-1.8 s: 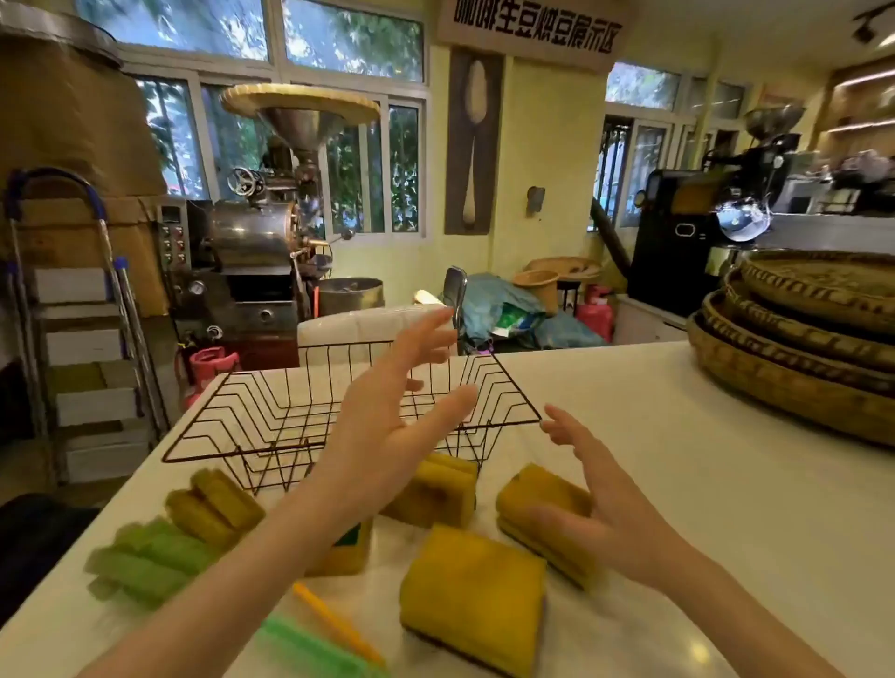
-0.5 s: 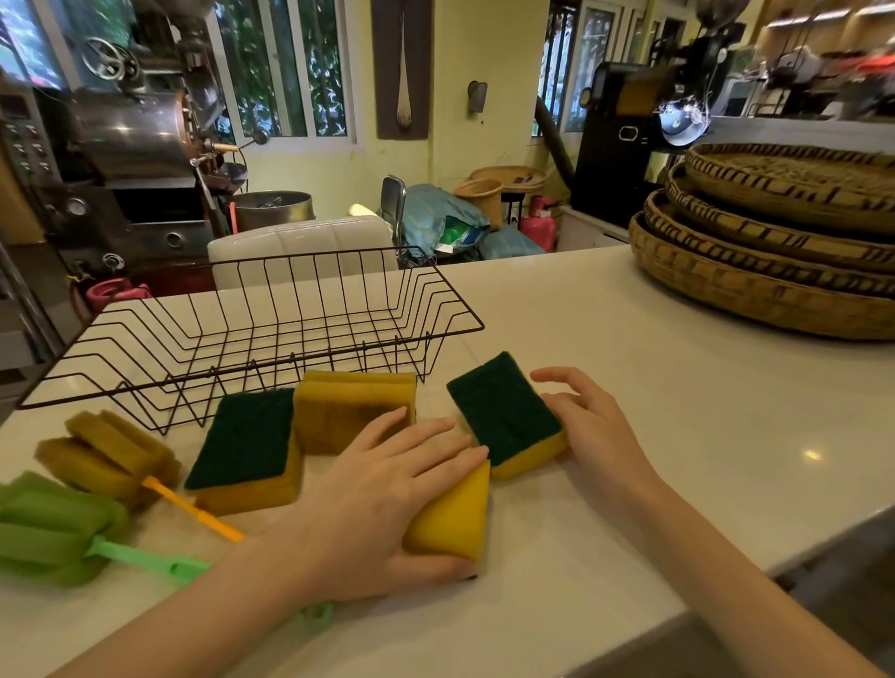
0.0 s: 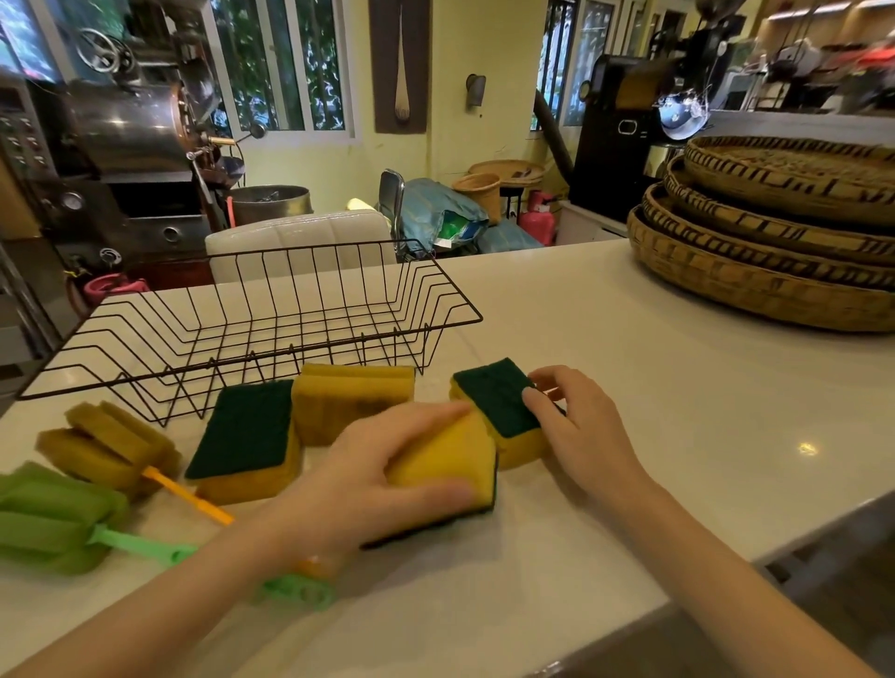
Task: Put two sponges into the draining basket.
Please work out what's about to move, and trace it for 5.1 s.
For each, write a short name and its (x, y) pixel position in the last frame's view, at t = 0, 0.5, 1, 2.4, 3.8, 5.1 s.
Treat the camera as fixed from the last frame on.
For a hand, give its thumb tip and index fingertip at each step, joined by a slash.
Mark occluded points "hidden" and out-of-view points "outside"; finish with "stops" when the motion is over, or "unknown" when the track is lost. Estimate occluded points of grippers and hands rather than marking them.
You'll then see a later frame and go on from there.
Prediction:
yellow sponge with green scouring pad: (438, 472) (436, 472) (434, 486) (442, 483) (342, 300) (331, 311)
yellow sponge with green scouring pad: (503, 410) (503, 408) (496, 411) (528, 414) (384, 264) (384, 309)
left hand: (479, 498)/(488, 401) (419, 404)/(434, 373) (437, 445)/(434, 381) (451, 556)/(483, 443) (356, 323)/(351, 275) (344, 321)/(346, 289)
right hand: (526, 386)/(524, 372) (515, 391)/(514, 365) (507, 400)/(499, 369) (535, 450)/(484, 392) (386, 291)/(371, 238) (370, 324)/(355, 289)

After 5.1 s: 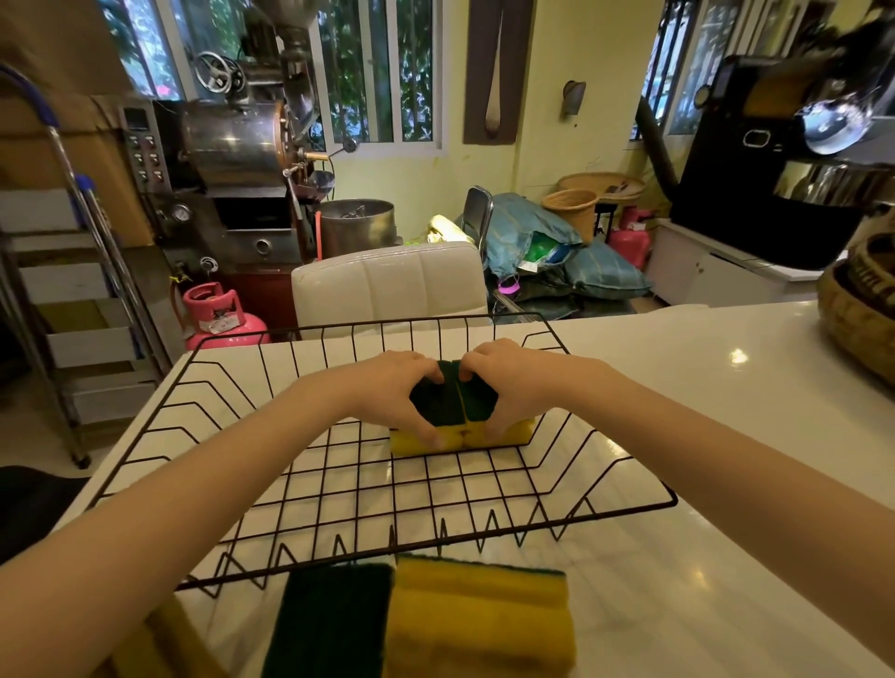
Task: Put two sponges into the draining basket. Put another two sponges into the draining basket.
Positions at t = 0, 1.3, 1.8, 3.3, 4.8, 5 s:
yellow sponge with green scouring pad: (330, 623) (343, 646) (345, 640) outside (282, 422) (282, 429)
yellow sponge with green scouring pad: (480, 619) (476, 632) (497, 660) outside (338, 371) (338, 385)
left hand: (449, 439)/(449, 384) outside/(395, 612) outside/(385, 623) outside/(438, 658) (289, 456)/(318, 361) (288, 461)/(317, 366)
right hand: (478, 436)/(459, 379) outside/(511, 566) outside/(483, 648) outside (315, 393)/(322, 325) (318, 415)/(319, 346)

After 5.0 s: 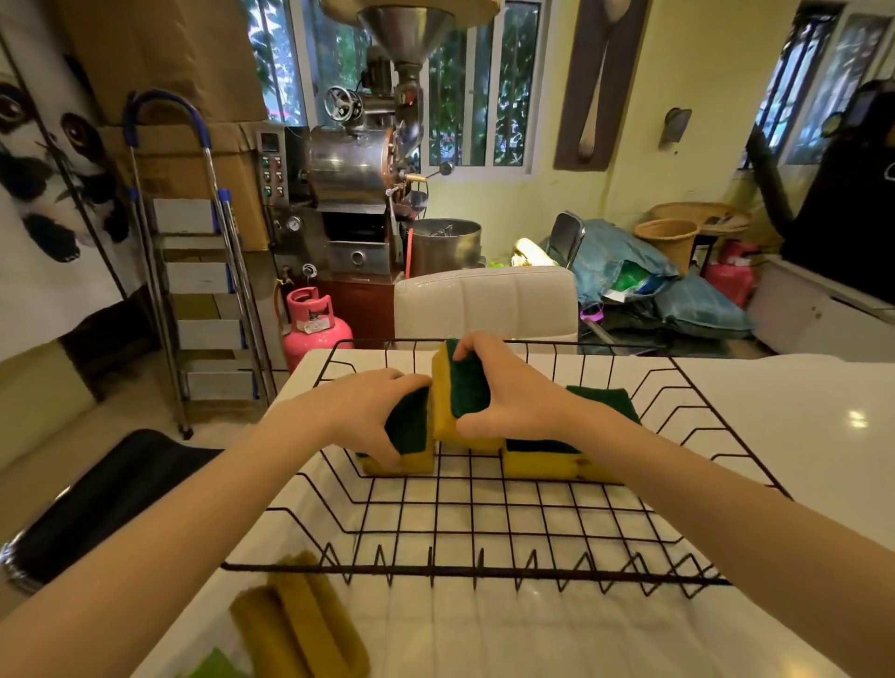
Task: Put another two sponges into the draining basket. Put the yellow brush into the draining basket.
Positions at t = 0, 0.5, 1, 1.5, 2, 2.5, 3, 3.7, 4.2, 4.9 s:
yellow sponge with green scouring pad: (401, 431) (403, 432) (405, 429) (398, 451) stops
yellow sponge with green scouring pad: (466, 396) (466, 427) (465, 427) (468, 437) stops
yellow sponge brush with orange handle: (303, 625) (303, 625) (303, 625) (303, 625) (303, 625) (384, 622) (485, 598) (555, 308) (672, 317) (574, 466)
left hand: (408, 462)/(437, 375) (412, 460)/(440, 375) (414, 461)/(441, 385) (422, 546)/(427, 381) outside/(380, 635) outside/(392, 598) outside/(481, 561) (540, 343)/(484, 171) (559, 407)/(583, 392) (446, 457)/(476, 450)
right hand: (446, 423)/(450, 357) (449, 455)/(440, 386) (453, 466)/(439, 391) (406, 564)/(409, 387) outside outside (671, 677)/outside (622, 362)/(592, 341) (591, 364)/(588, 338) (618, 475)/(596, 411)

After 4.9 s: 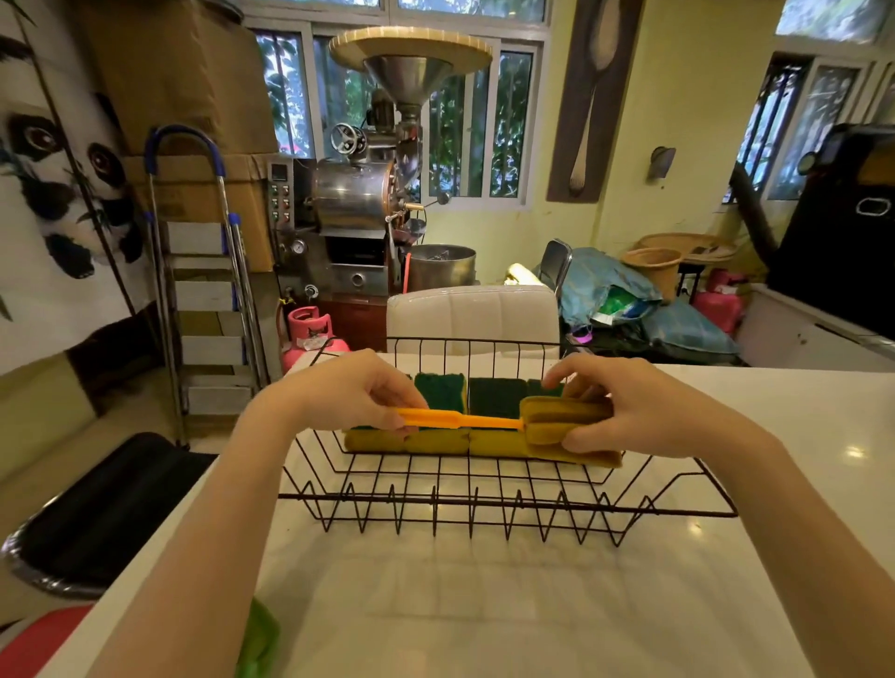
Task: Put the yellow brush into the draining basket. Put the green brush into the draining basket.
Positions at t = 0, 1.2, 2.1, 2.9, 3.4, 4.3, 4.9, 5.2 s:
yellow sponge brush with orange handle: (510, 424) (508, 476) stops
green sponge brush with green handle: (257, 640) (257, 640) outside (264, 596) (451, 391) (531, 294) (474, 349) (461, 383)
left hand: (412, 424)/(437, 417) (454, 457)/(466, 440) outside/(242, 554) (241, 604)/(211, 489) (431, 392)/(416, 312) (478, 381)/(503, 346) (427, 375)/(451, 254) (425, 389)/(451, 325)
right hand: (552, 438)/(536, 386) (523, 428)/(524, 383) outside/(280, 656) (318, 653)/(288, 605) (484, 445)/(461, 412) (483, 344)/(499, 309) (507, 372)/(492, 346) (502, 400)/(483, 381)

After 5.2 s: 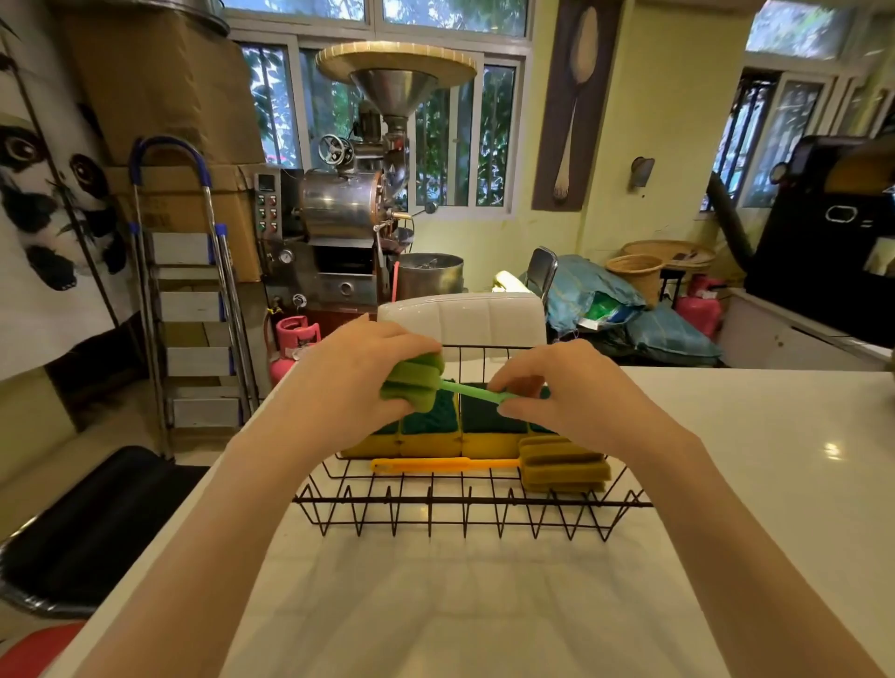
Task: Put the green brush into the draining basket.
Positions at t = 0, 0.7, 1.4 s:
green sponge brush with green handle: (454, 387) (424, 489) (421, 495)
left hand: (420, 394)/(444, 332) (381, 497)/(406, 457) (410, 470)/(419, 442)
right hand: (493, 402)/(475, 385) (496, 479)/(481, 488) (512, 431)/(468, 445)

